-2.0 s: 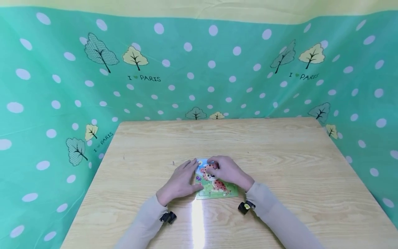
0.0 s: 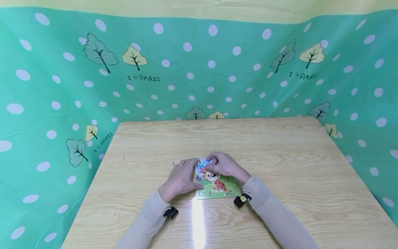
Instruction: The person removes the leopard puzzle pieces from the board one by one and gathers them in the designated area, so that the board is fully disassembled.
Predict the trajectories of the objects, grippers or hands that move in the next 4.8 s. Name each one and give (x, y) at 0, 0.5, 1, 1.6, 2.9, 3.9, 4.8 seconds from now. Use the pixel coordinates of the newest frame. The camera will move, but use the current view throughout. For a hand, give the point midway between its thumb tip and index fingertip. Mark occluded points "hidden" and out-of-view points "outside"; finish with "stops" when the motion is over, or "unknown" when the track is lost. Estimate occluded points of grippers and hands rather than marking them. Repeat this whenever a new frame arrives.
puzzle piece with sun and leopard ear: (204, 165) (204, 164) (211, 163) (224, 161) (256, 149) (255, 146) (255, 146)
left hand: (199, 174) (200, 177) (204, 180) stops
right hand: (203, 166) (206, 162) (214, 159) (226, 156) (260, 145) (259, 141) (238, 149)

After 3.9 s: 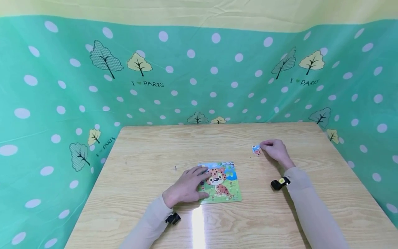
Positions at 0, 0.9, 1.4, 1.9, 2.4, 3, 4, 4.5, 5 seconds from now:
right hand: (261, 145) (240, 153) (220, 168) (212, 174) (212, 174) (213, 174) (213, 173) (215, 170) (216, 167)

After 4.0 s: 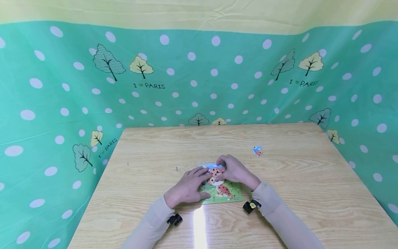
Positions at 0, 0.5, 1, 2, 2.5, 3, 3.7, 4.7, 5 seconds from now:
puzzle piece with spotted leopard forehead: (217, 170) (218, 169) (217, 169) (221, 167) (231, 164) (241, 161) (254, 155) (270, 151) (271, 151)
right hand: (214, 174) (215, 170) (217, 168) (223, 163) (233, 159) (243, 156) (258, 150) (275, 146) (275, 146)

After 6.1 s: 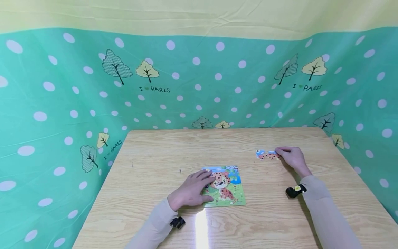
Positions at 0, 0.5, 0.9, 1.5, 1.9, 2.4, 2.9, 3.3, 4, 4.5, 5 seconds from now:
right hand: (277, 149) (275, 147) (266, 150) (251, 158) (241, 165) (231, 174) (228, 178) stops

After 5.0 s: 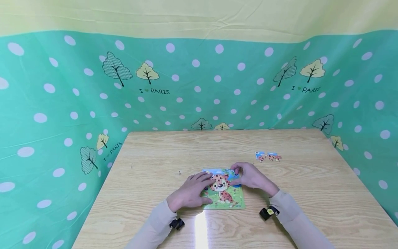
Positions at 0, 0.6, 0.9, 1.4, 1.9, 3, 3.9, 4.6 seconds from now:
puzzle piece with sky and leafy branch: (233, 174) (232, 173) (233, 174) (236, 172) (245, 167) (266, 157) (281, 154) (286, 156)
right hand: (228, 179) (232, 170) (234, 169) (238, 166) (247, 161) (268, 150) (286, 149) (291, 151)

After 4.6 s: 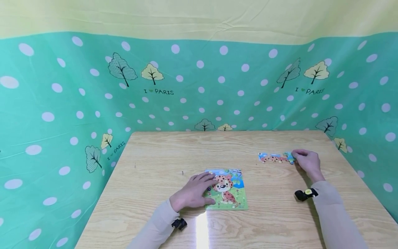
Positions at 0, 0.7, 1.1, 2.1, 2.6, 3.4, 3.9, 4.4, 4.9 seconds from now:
right hand: (294, 152) (291, 151) (275, 155) (252, 165) (241, 171) (221, 181) (215, 184) (213, 188) (213, 190)

